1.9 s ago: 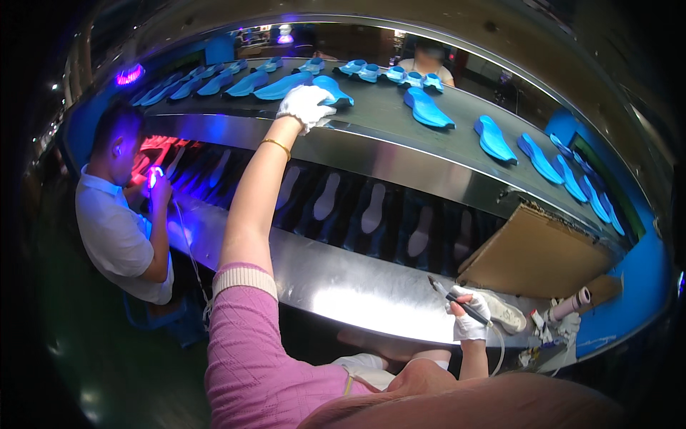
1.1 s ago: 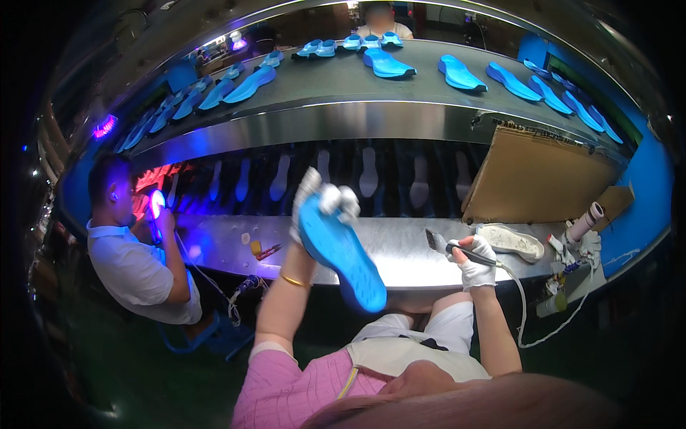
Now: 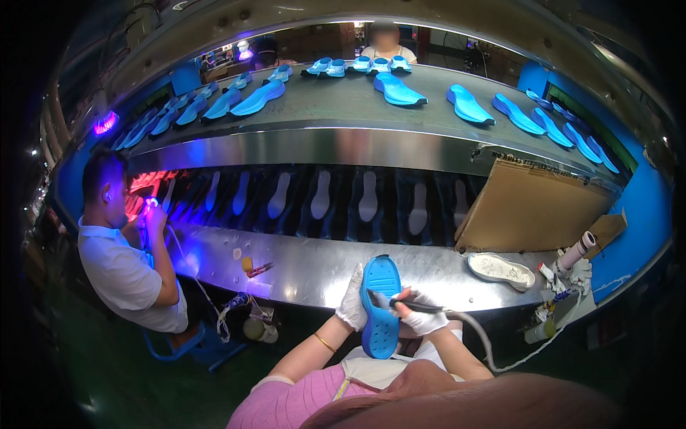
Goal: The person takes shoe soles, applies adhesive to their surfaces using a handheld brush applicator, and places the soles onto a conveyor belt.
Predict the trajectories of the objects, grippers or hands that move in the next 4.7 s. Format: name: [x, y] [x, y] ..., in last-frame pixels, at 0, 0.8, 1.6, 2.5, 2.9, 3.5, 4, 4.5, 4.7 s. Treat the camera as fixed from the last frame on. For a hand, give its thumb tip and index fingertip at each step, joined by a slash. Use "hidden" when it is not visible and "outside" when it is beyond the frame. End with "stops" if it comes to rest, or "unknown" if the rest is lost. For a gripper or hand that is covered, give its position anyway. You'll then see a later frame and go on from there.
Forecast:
brush applicator with hose: [401, 305] [416, 299] [410, 295] [414, 278] [431, 281] [435, 276] [405, 302] [407, 304] [403, 309]
blue shoe sole: [381, 307] [386, 275] [372, 237] [393, 255] [390, 257] [388, 283] [386, 282] [374, 269] [375, 266]
left hand: [357, 264]/[388, 269] [354, 261]/[402, 266] [336, 234]/[397, 222] [403, 227]/[403, 244] [396, 226]/[397, 243] [371, 261]/[398, 264] [362, 259]/[391, 259] [347, 246]/[381, 245] [347, 239]/[384, 241]
right hand: [394, 308]/[397, 300] [407, 304]/[408, 298] [410, 296]/[412, 290] [406, 292]/[407, 286] [419, 290]/[420, 286] [423, 274]/[430, 268] [402, 302]/[405, 293] [399, 311]/[400, 302] [398, 311]/[399, 304]

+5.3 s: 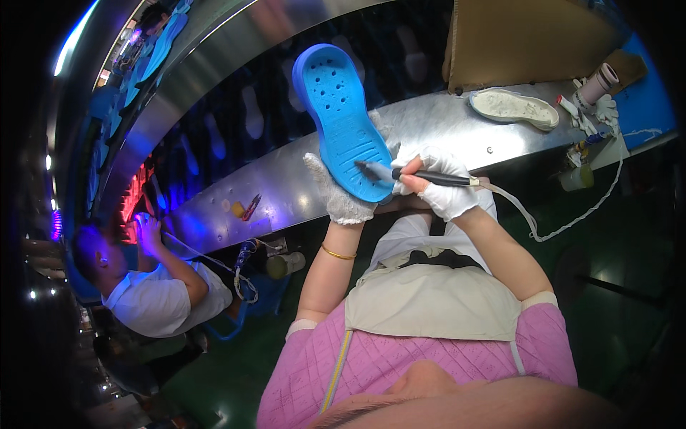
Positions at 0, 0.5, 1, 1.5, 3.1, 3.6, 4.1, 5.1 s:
brush applicator with hose: [413, 175] [405, 182] [400, 177] [409, 165] [451, 131] [447, 128] [440, 136] [417, 157]
blue shoe sole: [343, 124] [342, 115] [375, 113] [391, 142] outside outside stops
blue shoe sole: [163, 45] [163, 45] [163, 45] [163, 45] [163, 45] [163, 45] [133, 74] [401, 195]
left hand: [303, 156]/[354, 118] [295, 139]/[349, 106] [320, 112]/[368, 110] [361, 119]/[387, 131] [189, 5]/outside [178, 36]/[168, 24] [138, 64]/[135, 60] [342, 167]/[389, 148]
right hand: [400, 191]/[399, 184] [396, 192]/[397, 185] [399, 187]/[399, 182] [404, 181]/[398, 175] [445, 140]/[451, 132] [439, 136]/[444, 125] [433, 144]/[436, 132] [405, 166]/[408, 158]

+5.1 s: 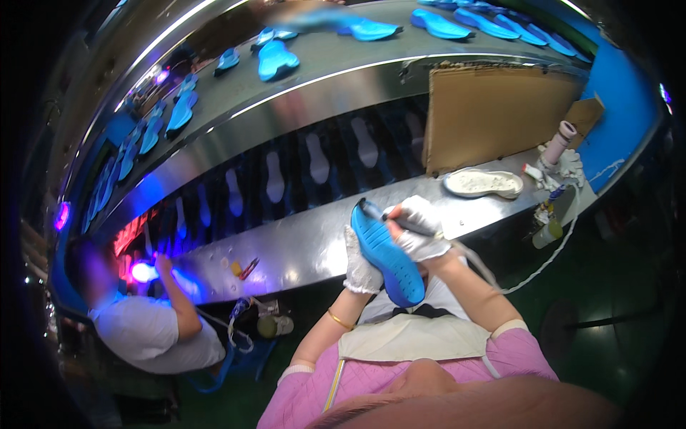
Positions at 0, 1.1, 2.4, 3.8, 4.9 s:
brush applicator with hose: [399, 220] [414, 255] [396, 236] [407, 219] [384, 256]
blue shoe sole: [386, 253] [377, 254] [327, 206] [326, 212] [352, 230]
left hand: [341, 229]/[378, 217] [355, 240]/[386, 235] [303, 221]/[349, 190] [280, 192]/[323, 181] [321, 219]/[354, 207]
right hand: [390, 227]/[392, 220] [403, 256]/[405, 251] [391, 244]/[392, 237] [398, 230]/[400, 222] [380, 259]/[379, 249]

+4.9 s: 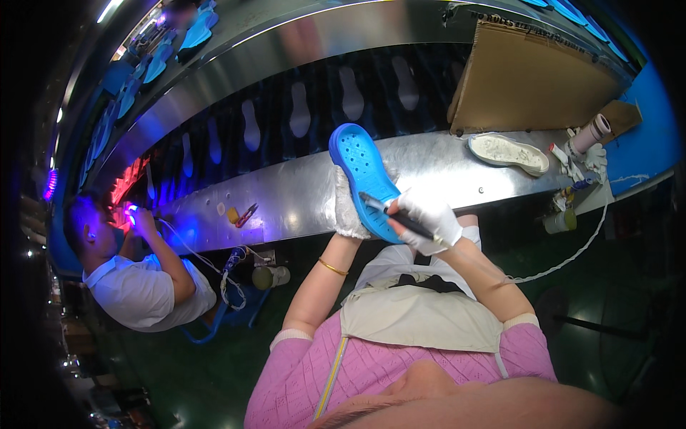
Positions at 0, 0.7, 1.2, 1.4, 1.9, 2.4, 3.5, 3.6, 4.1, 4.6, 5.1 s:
brush applicator with hose: [401, 219] [424, 198] [399, 217] [403, 205] [400, 205] [409, 190] [445, 166] [443, 190] [421, 192] [477, 176] [455, 176]
blue shoe sole: [368, 182] [369, 155] [356, 145] [355, 140] [380, 141] [400, 166] [384, 162] [377, 158] [364, 147] [320, 47] outside
left hand: [333, 166]/[372, 155] [321, 171]/[378, 151] [315, 164]/[365, 139] [314, 156]/[365, 134] [336, 133]/[377, 139] [379, 136]/[402, 157] [351, 151]/[390, 154] [342, 151]/[384, 151] [324, 157]/[371, 146] [261, 48]/[343, 31] outside
right hand: [396, 222]/[397, 210] [410, 206]/[413, 199] [394, 217]/[395, 213] [397, 211]/[399, 206] [397, 214]/[396, 208] [403, 205]/[398, 198] [437, 177]/[439, 172] [432, 191]/[433, 187] [404, 201]/[407, 196] [464, 177]/[466, 169] [437, 176]/[440, 168]

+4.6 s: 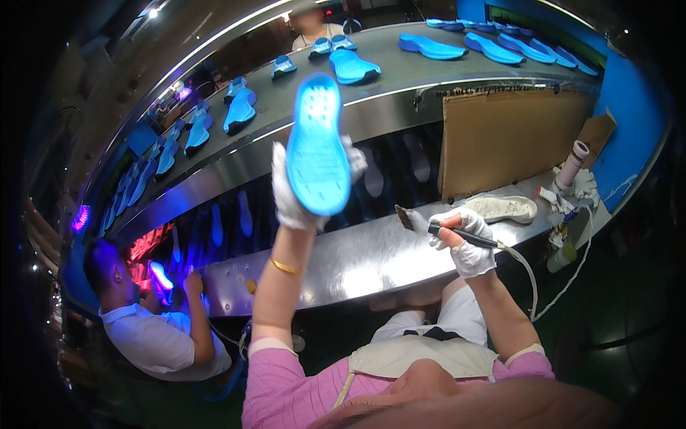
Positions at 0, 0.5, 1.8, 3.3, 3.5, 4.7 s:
brush applicator with hose: [448, 231] [436, 236] [426, 255] [409, 284] [394, 296] [401, 264]
blue shoe sole: [318, 145] [288, 86] [293, 91] stops
blue shoe sole: [240, 109] [240, 109] [375, 295] [374, 268] [352, 258] [380, 234]
left hand: [275, 148]/[333, 132] [286, 97]/[289, 87] [339, 252]/[382, 249] [334, 263]/[387, 250] [313, 260]/[365, 235] [367, 218]/[382, 223]
right hand: [438, 234]/[438, 227] [421, 239]/[422, 232] [417, 258]/[424, 250] [399, 292]/[401, 287] [392, 295]/[393, 289] [394, 284]/[393, 272]

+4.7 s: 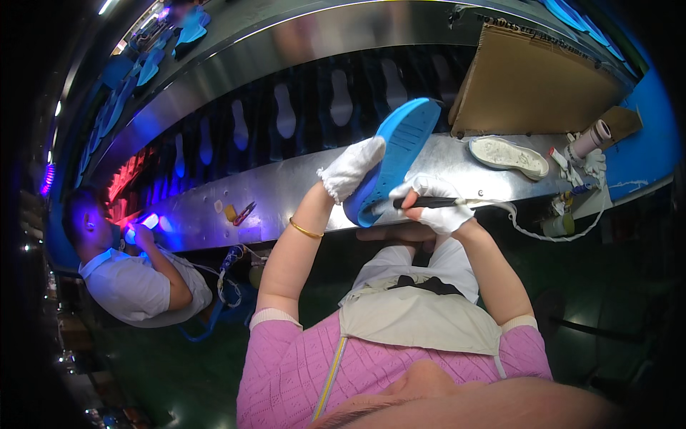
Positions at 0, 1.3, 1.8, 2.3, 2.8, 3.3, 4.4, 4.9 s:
brush applicator with hose: [416, 202] [436, 184] [419, 196] [412, 216] [433, 186] [413, 216] [412, 200] [422, 193]
blue shoe sole: [392, 161] [374, 185] [391, 197] [368, 180] [387, 159] [374, 144] [390, 136] [406, 160]
left hand: [384, 142]/[395, 148] [352, 176]/[382, 169] [352, 168]/[394, 162] [329, 156]/[371, 151] [331, 167]/[389, 155] [332, 162]/[380, 142] [340, 129]/[385, 131] [380, 129]/[397, 150]
right hand: [406, 223]/[406, 210] [419, 187]/[426, 179] [409, 198]/[413, 190] [401, 223]/[399, 217] [424, 189]/[423, 183] [402, 216]/[401, 211] [404, 206]/[407, 194] [408, 210]/[405, 201]

